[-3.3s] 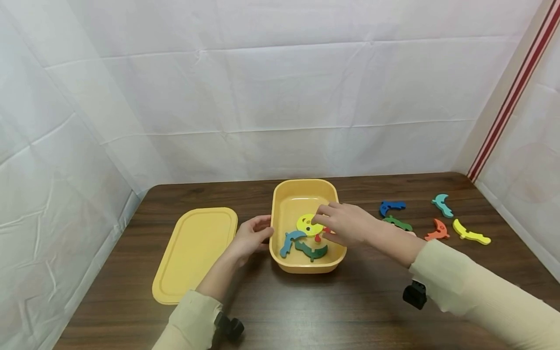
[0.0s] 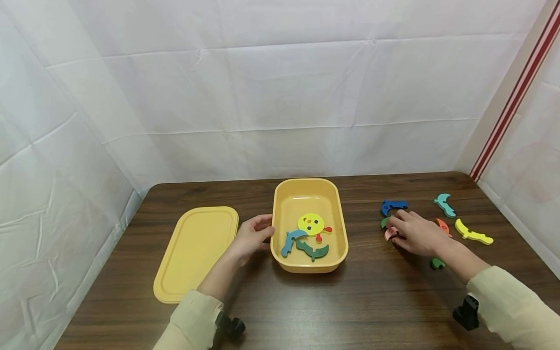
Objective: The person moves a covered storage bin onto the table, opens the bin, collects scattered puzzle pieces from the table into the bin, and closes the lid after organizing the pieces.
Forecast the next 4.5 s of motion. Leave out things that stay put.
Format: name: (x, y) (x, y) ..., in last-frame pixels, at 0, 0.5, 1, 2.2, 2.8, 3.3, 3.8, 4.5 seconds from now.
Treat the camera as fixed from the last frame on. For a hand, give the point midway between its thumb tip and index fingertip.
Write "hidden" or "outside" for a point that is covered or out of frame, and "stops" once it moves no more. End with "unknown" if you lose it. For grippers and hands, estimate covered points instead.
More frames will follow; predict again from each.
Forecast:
pink dolphin puzzle piece: (392, 233) (392, 235) (391, 236) (391, 236) (389, 233) (388, 227) (386, 219) hidden
right hand: (380, 232) (383, 233) (383, 233) (382, 234) (380, 230) (380, 225) (379, 217) unknown

